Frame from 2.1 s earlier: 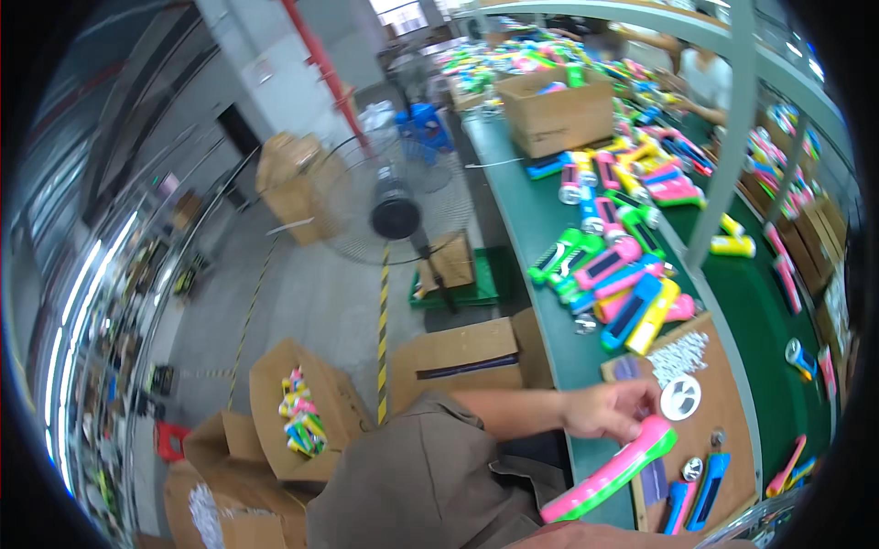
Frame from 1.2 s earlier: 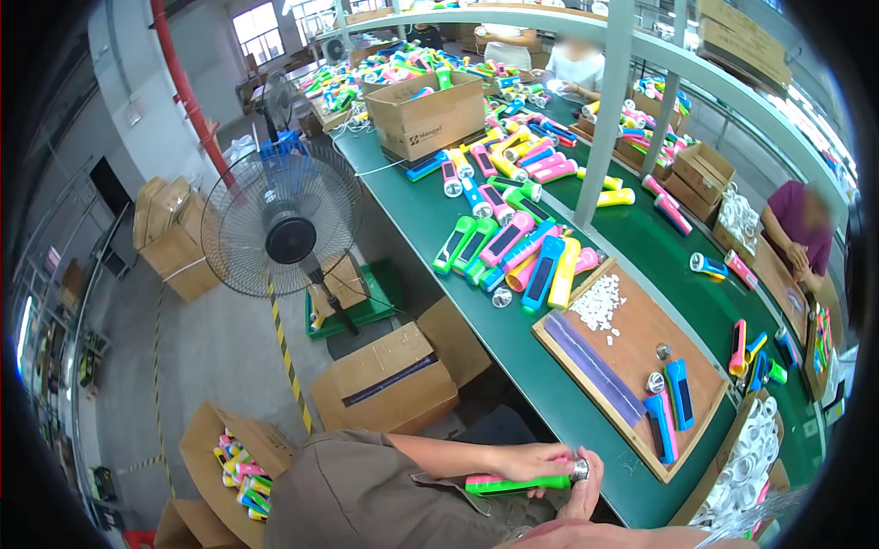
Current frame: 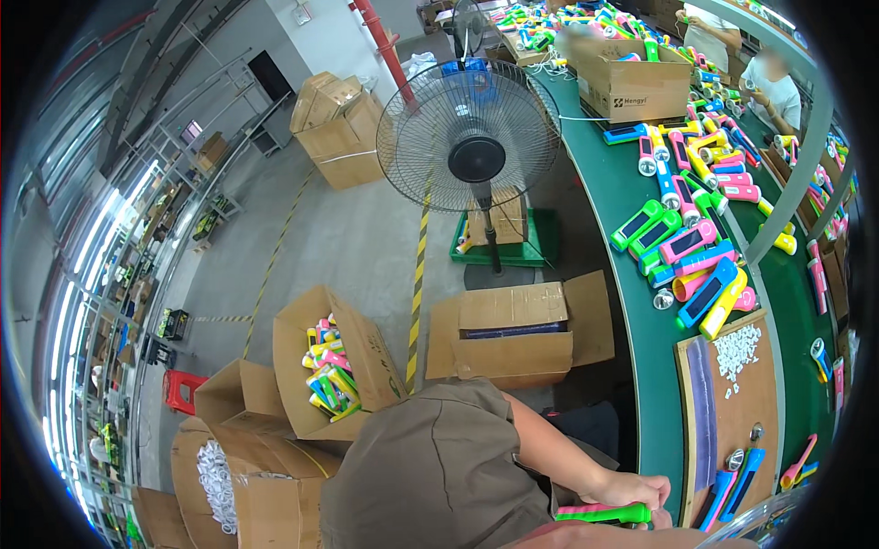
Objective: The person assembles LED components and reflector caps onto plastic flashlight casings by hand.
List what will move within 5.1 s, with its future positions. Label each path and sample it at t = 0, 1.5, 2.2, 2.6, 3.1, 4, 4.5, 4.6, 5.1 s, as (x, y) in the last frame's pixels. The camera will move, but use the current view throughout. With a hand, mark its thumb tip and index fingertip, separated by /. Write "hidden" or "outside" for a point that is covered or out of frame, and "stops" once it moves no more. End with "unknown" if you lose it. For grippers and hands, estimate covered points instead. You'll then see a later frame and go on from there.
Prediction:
green and pink flashlight: (604, 515) (604, 512) (605, 498) (606, 498) (602, 503) (615, 506) (638, 509) (636, 506) (625, 514)
clear plastic lens: hidden hidden hidden (702, 488) (699, 507) (694, 523) (666, 507) (667, 503) (657, 513)
left hand: (654, 504)/(657, 506) (593, 518)/(635, 502) (587, 514)/(638, 486) (589, 514)/(640, 491) (589, 518)/(643, 495) (602, 515)/(656, 502) (618, 520)/(671, 496) (616, 521)/(670, 494) (608, 526)/(661, 501)

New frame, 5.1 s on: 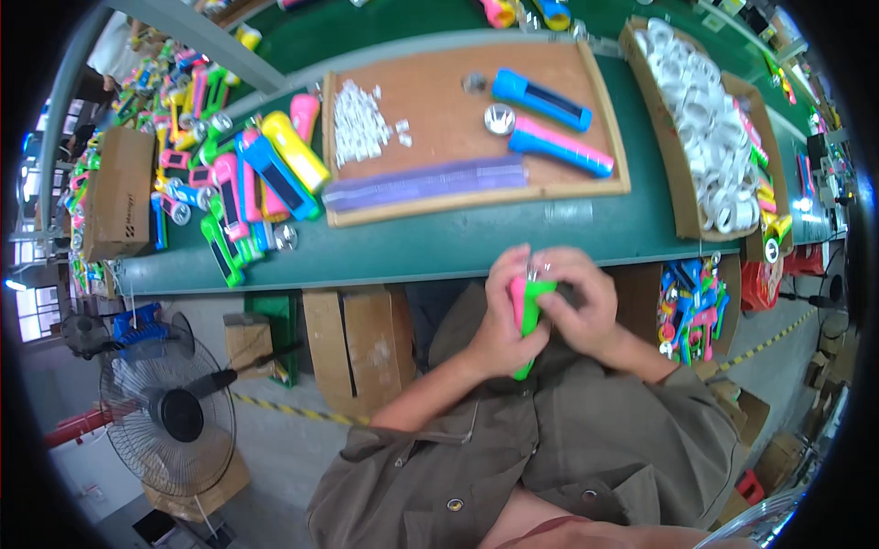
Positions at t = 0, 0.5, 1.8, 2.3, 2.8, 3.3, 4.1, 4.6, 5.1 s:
green and pink flashlight: (527, 313) (541, 310) (543, 310) (531, 266) (527, 219) (506, 220) (506, 148) (519, 166) (547, 189)
white plastic ring cap: hidden hidden hidden (680, 130) (530, 197) (509, 181) (508, 119) (552, 134) (582, 192)
clear plastic lens: (538, 266) (552, 267) (555, 275) (537, 236) hidden hidden hidden hidden hidden
left hand: (546, 316)/(521, 263) (551, 323)/(539, 265) (552, 315)/(545, 275) (539, 280)/(522, 240) (539, 235)/(523, 209) (543, 220)/(536, 190) (521, 180)/(487, 144) (539, 183)/(520, 147) (575, 196)/(555, 145)
right hand: (540, 298)/(545, 274) (553, 295)/(562, 274) (690, 138)/(685, 123) (697, 147)/(700, 149) (511, 248)/(508, 164) (505, 217)/(481, 154) (500, 159)/(500, 94) (509, 145)/(492, 90) (530, 269)/(515, 102)

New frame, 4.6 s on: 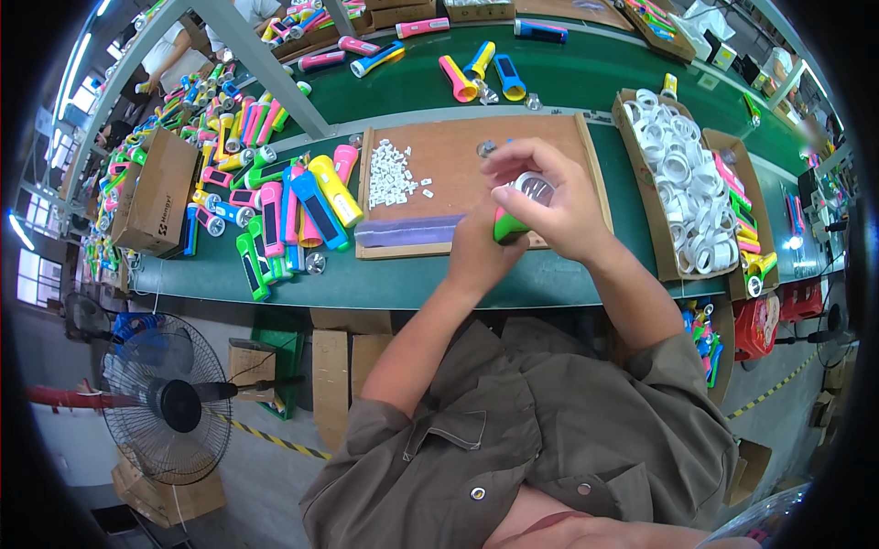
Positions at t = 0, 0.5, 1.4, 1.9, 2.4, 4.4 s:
green and pink flashlight: (512, 217) (528, 228) (525, 220) (520, 221) (519, 222) (511, 160)
white plastic ring cap: (533, 189) (545, 220) (543, 211) (536, 215) (536, 217) (533, 151)
left hand: (530, 234)/(516, 205) (554, 240)/(540, 201) (545, 219)/(526, 187) (549, 226)/(527, 190) (550, 226)/(528, 191) (498, 175)/(483, 146)
right hand: (503, 197)/(493, 158) (512, 276)/(502, 164) (572, 167)/(521, 177) (544, 207)/(505, 182) (542, 209)/(509, 184) (535, 152)/(537, 119)

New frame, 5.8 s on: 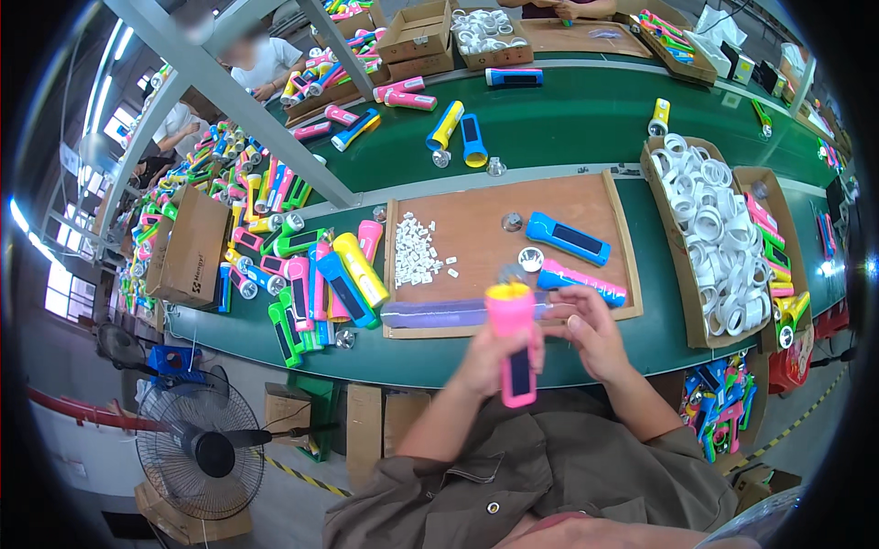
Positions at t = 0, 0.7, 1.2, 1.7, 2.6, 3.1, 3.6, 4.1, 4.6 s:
yellow and pink flashlight: (514, 343) (552, 423) (557, 397) (561, 397) (570, 397) (567, 401) (543, 390) (502, 401) (500, 392)
clear plastic lens: hidden hidden hidden hidden hidden hidden hidden (551, 303) (580, 322)
left hand: (518, 337)/(533, 318) (560, 400)/(572, 378) (566, 382)/(575, 365) (576, 399)/(569, 358) (580, 419)/(566, 365) (575, 420)/(570, 384) (561, 398)/(550, 378) (529, 400)/(516, 387) (532, 395)/(513, 375)
right hand: (567, 317)/(560, 298) (580, 358)/(578, 347) (598, 345)/(575, 301) (562, 415)/(550, 358) (576, 409)/(590, 382) (574, 412)/(585, 390) (587, 347)/(591, 319) (554, 313)/(553, 281) (591, 324)/(587, 311)

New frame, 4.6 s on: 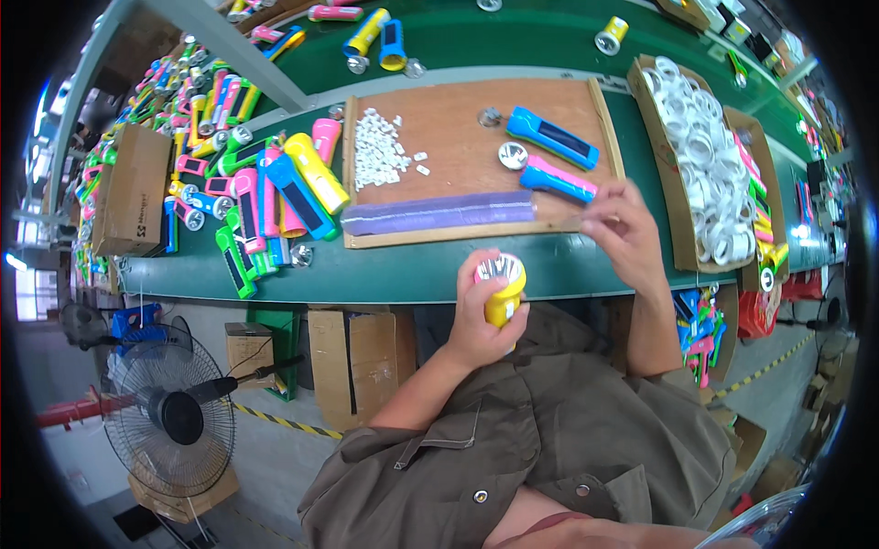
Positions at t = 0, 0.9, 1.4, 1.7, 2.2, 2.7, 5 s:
yellow and pink flashlight: (501, 296) (557, 262) (552, 271) (542, 266) (524, 311) (540, 306) (365, 266)
yellow and blue flashlight: (367, 33) (367, 33) (367, 33) (367, 33) (367, 33) (367, 33) (546, 69)
blue and yellow flashlight: (393, 44) (393, 44) (393, 44) (393, 44) (393, 44) (393, 44) (538, 96)
clear plastic lens: (574, 224) (566, 225) (563, 214) (553, 221) (529, 272) (545, 270) hidden
left hand: (520, 306)/(504, 281) (572, 274)/(548, 206) (570, 271)/(553, 212) (558, 271)/(536, 217) (533, 316)/(501, 267) (553, 311)/(544, 280) (372, 255)/(329, 239)
right hand: (586, 226)/(582, 212) (585, 248)/(577, 230) (566, 250)/(570, 224) (552, 256)/(565, 228) (536, 297)/(543, 277) (552, 302)/(558, 281) (554, 106)/(530, 76)

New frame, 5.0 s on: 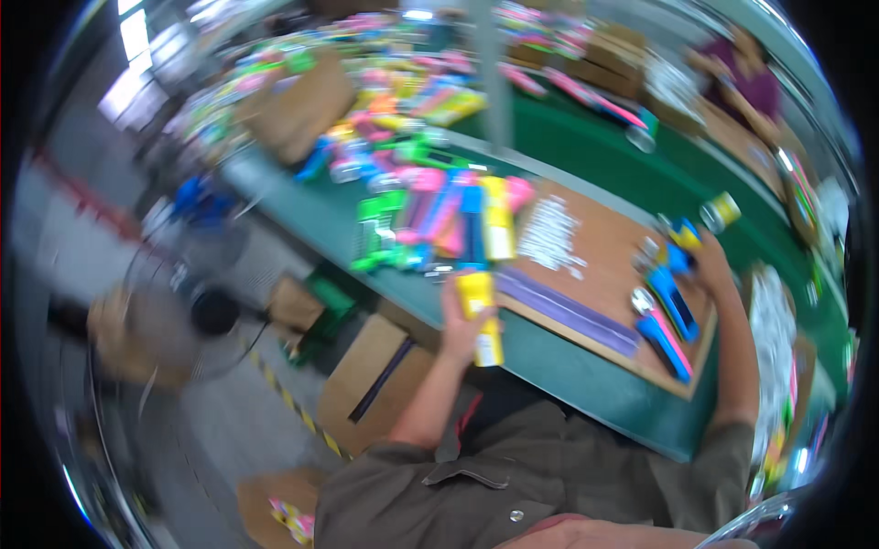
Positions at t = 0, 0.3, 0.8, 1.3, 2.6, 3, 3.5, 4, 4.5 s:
yellow and pink flashlight: (478, 316) (474, 368) (466, 392) (505, 391) (663, 347) (656, 338) (646, 401) (675, 334) (673, 330)
yellow and blue flashlight: (685, 236) (666, 235) (662, 243) (662, 251) hidden hidden hidden hidden hidden
blue and yellow flashlight: (674, 258) (658, 264) (666, 272) (666, 272) hidden hidden hidden hidden hidden
white plastic ring cap: hidden hidden hidden (752, 254) (681, 330) (678, 322) (690, 348) (715, 302) (709, 302)
left hand: (491, 311)/(462, 275) (485, 357)/(451, 320) (474, 388)/(446, 346) (518, 398)/(493, 347) (649, 374)/(670, 334) (665, 360)/(663, 315) (663, 424)/(675, 396) (659, 370)/(651, 312) (654, 350)/(659, 316)
right hand: (677, 270)/(674, 237) (671, 277)/(674, 248) (677, 256)/(678, 233) (747, 261)/(748, 272) (663, 358)/(678, 306) (658, 345)/(674, 295) (679, 381)/(676, 322) (699, 324)/(708, 273) (689, 322)/(706, 271)

